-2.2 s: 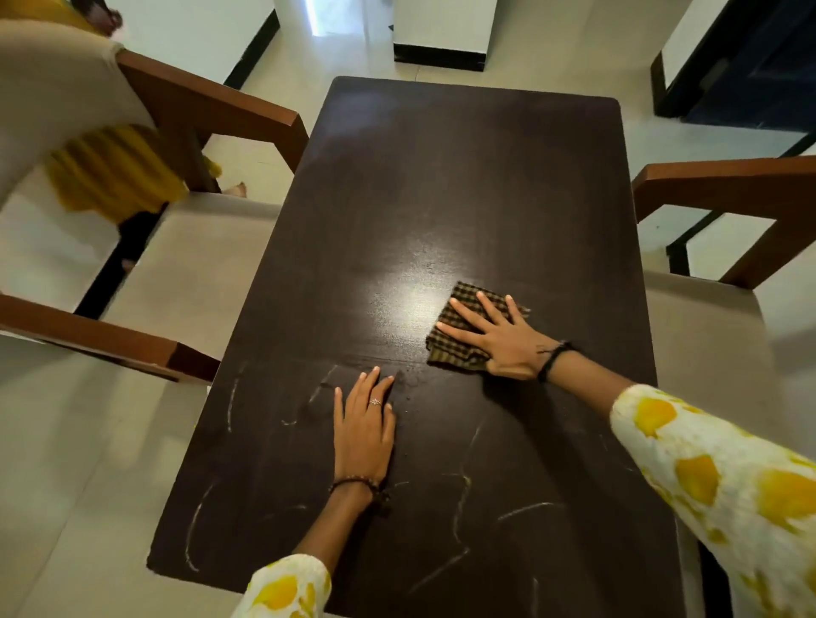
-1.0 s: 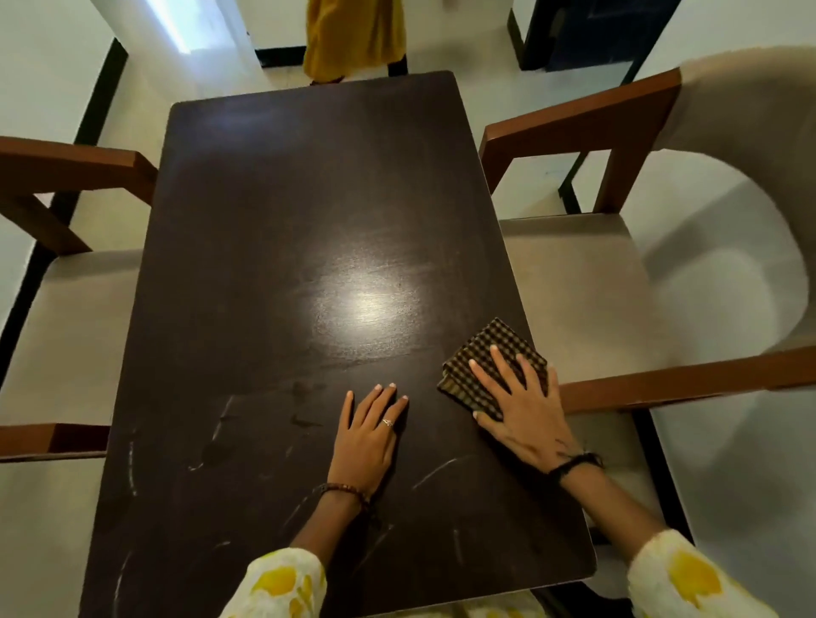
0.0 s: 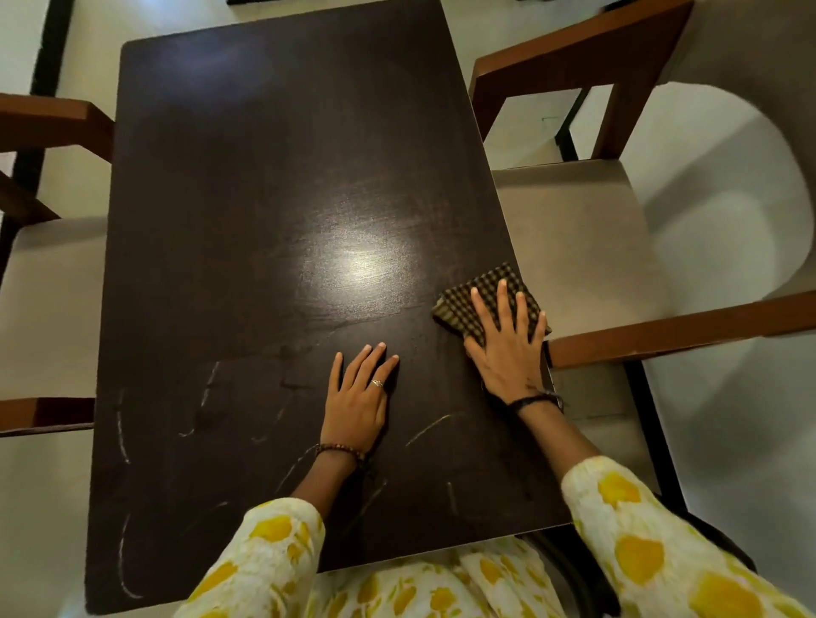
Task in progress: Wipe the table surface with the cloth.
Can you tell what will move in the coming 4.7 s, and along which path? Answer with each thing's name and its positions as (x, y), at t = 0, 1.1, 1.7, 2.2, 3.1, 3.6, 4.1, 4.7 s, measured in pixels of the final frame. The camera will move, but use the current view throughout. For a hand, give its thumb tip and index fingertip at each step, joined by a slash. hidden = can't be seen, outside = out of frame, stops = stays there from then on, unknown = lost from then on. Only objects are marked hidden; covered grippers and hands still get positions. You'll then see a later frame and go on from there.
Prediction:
brown checkered cloth: (490, 306) (374, 325) (157, 349) (129, 390) (133, 400) (380, 339) (385, 334) (501, 334)
left hand: (382, 388)/(392, 361) (153, 436)/(154, 405) (110, 438)/(89, 411) (101, 450)/(99, 432) (88, 451)/(70, 434) (294, 442)/(277, 416) (356, 439)/(350, 406) (385, 438)/(381, 405)
right hand: (464, 335)/(477, 289) (366, 364)/(379, 315) (139, 393)/(135, 338) (137, 433)/(100, 395) (144, 432)/(107, 411) (396, 371)/(360, 340) (387, 370)/(359, 335) (502, 367)/(494, 324)

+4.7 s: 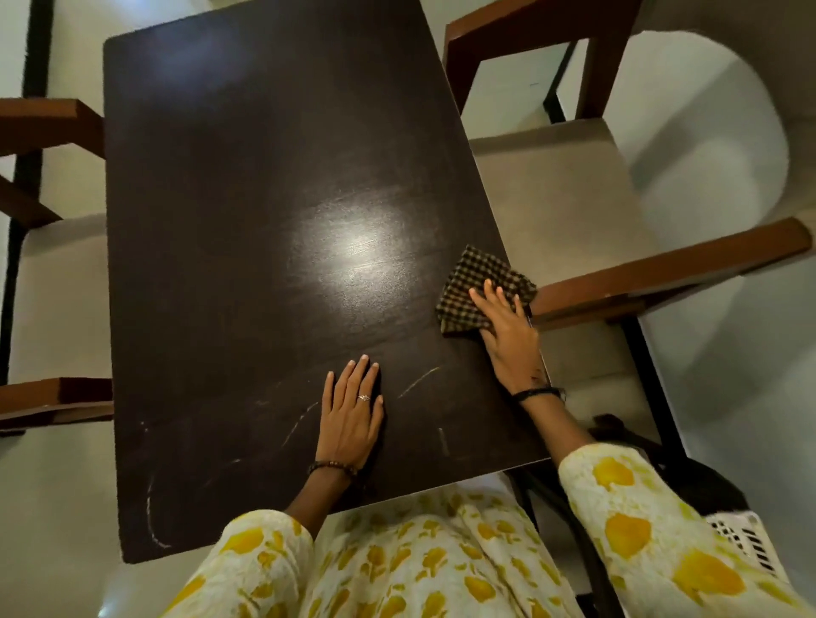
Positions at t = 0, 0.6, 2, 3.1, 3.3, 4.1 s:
brown checkered cloth: (482, 292) (494, 295) (412, 357) (216, 382) (164, 373) (214, 430)
left hand: (379, 396)/(374, 367) (377, 402)/(376, 370) (197, 485)/(189, 442) (167, 486)/(113, 466) (181, 474)/(129, 450) (161, 515)/(124, 497)
right hand: (485, 323)/(475, 283) (481, 320)/(489, 281) (396, 381)/(413, 348) (206, 433)/(208, 403) (153, 399)/(146, 370) (241, 441)/(199, 439)

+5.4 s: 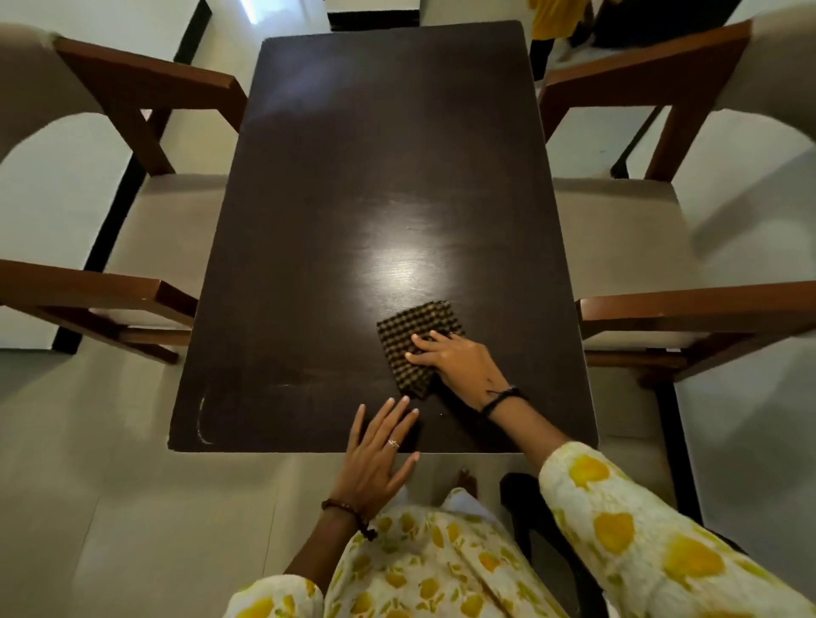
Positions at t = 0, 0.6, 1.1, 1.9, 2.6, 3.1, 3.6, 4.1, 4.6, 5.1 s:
brown checkered cloth: (420, 345) (563, 421) (567, 375) (549, 416) (443, 407) (304, 379) (401, 387) (288, 396) (205, 382) (253, 440)
left hand: (417, 445)/(412, 409) (432, 449)/(428, 421) (432, 453)/(431, 417) (335, 452)/(345, 413) (229, 443)/(246, 415) (227, 444)/(240, 396) (195, 442)/(194, 355) (188, 444)/(175, 362) (183, 444)/(186, 396) (184, 447)/(171, 387)
right hand: (438, 356)/(402, 346) (573, 465)/(540, 418) (562, 405)/(550, 364) (506, 429)/(546, 387) (429, 419)/(466, 382) (269, 396)/(298, 346) (368, 396)/(398, 356) (285, 432)/(272, 368) (186, 408)/(187, 355) (269, 469)/(230, 438)

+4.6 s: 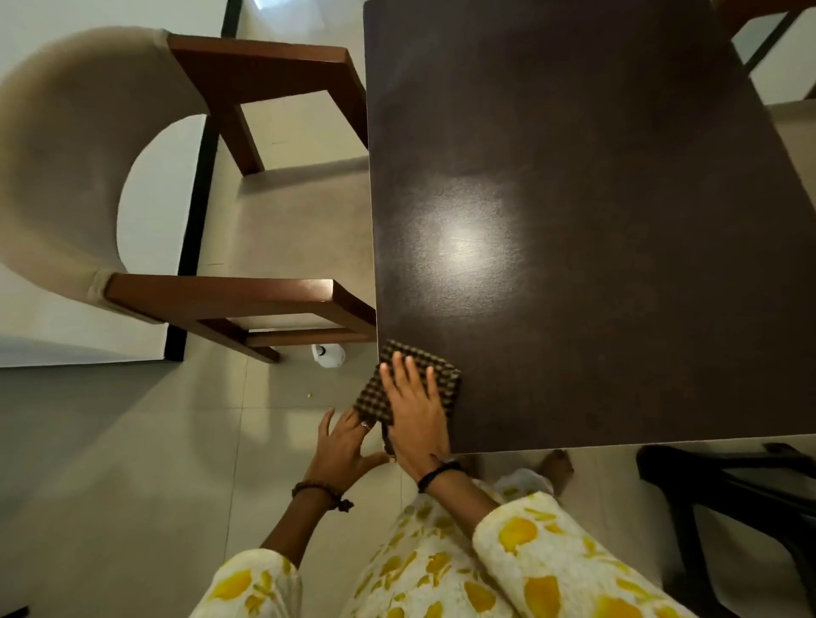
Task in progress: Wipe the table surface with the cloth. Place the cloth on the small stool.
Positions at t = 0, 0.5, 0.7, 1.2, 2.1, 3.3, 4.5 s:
brown checkered cloth: (407, 385) (477, 442) (509, 370) (422, 427) (575, 437) outside outside
left hand: (390, 450)/(377, 401) (402, 454)/(372, 393) (406, 451)/(374, 394) (400, 459)/(373, 410) (527, 458)/(503, 410) (710, 461)/(696, 422) outside
right hand: (391, 413)/(384, 359) (502, 471)/(453, 442) (514, 401)/(475, 352) (430, 448)/(389, 417) (580, 458)/(535, 423) outside outside

